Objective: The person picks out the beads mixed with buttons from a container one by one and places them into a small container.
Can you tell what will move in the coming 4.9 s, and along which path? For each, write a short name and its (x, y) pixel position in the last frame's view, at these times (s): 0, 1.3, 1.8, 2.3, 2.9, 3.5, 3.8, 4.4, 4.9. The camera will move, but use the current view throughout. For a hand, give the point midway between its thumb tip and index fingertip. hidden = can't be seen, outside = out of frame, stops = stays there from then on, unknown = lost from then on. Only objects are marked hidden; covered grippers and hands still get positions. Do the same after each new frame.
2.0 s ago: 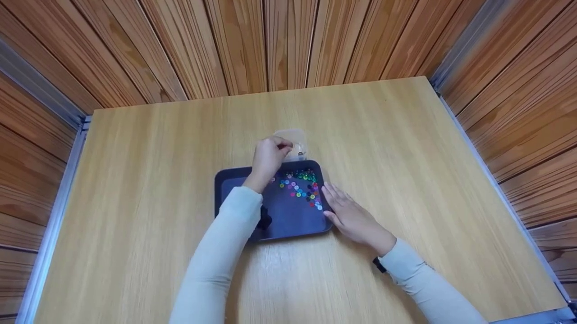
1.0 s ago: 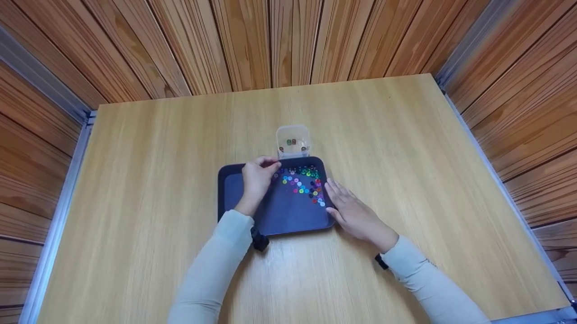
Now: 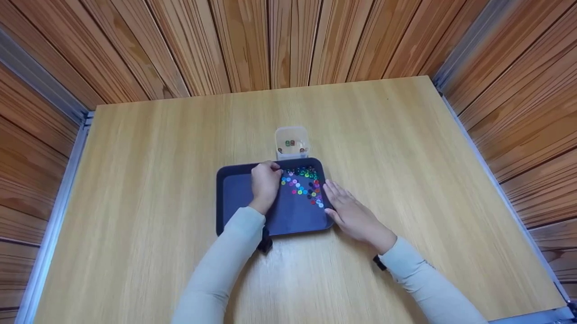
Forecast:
blue bead: hidden (277, 141) hidden hidden (300, 143) stops
left hand: (286, 171) (279, 141) (292, 141) (300, 146) (311, 165) (315, 174) (316, 177) (314, 173) (296, 147)

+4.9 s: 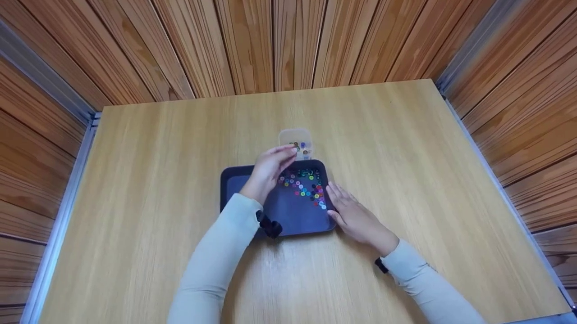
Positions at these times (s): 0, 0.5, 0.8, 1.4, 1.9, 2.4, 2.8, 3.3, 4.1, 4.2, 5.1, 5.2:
left hand: (299, 149) (299, 140) (300, 143) (305, 149) (314, 167) (322, 177) (324, 181) (326, 183) (301, 155) (300, 150) (308, 146) (310, 146)

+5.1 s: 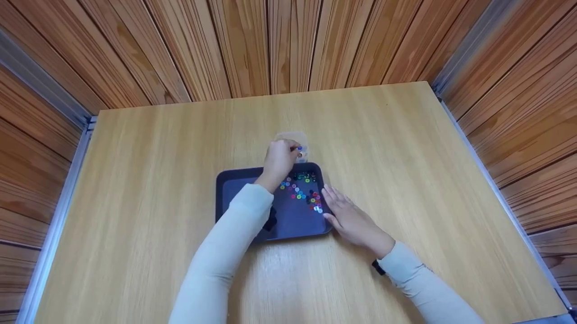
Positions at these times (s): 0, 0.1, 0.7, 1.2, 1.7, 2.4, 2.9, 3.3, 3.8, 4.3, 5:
teal bead: hidden hidden hidden hidden hidden (304, 169) (290, 146) hidden hidden hidden (280, 156)
left hand: (303, 149) (305, 149) (316, 166) (318, 178) (319, 179) (308, 168) (293, 146) (291, 143) (293, 146) (307, 162) (313, 171)

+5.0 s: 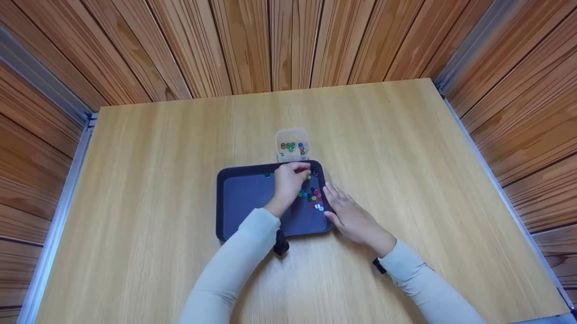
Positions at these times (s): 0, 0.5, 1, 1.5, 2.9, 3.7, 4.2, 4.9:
left hand: (315, 168) (316, 173) (318, 172) (321, 176) (295, 147) (282, 158) (282, 170) (286, 173)

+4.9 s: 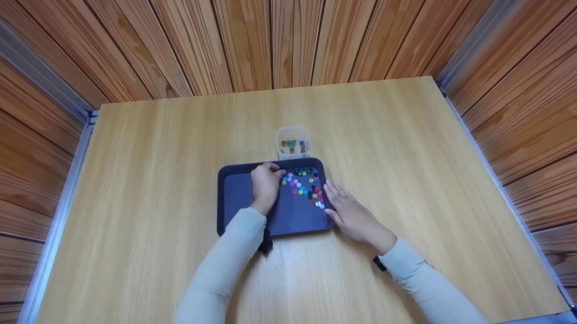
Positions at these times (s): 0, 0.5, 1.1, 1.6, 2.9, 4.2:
left hand: (287, 170) (292, 170) (289, 169) (289, 146) (316, 162) (314, 171)

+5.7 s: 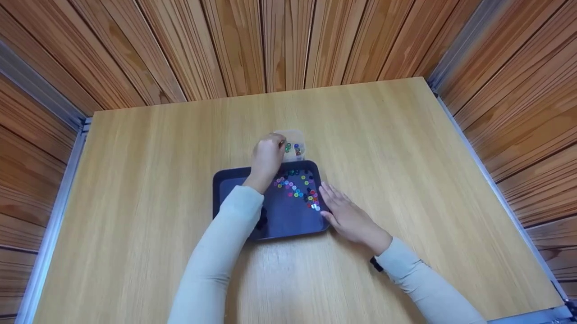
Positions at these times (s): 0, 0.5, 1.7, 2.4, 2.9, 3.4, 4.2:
small dark bead: hidden hidden hidden (277, 172) (270, 156) (282, 141) hidden
left hand: (290, 142) (290, 148) (283, 173) (284, 172) (272, 153) (287, 143) (288, 144)

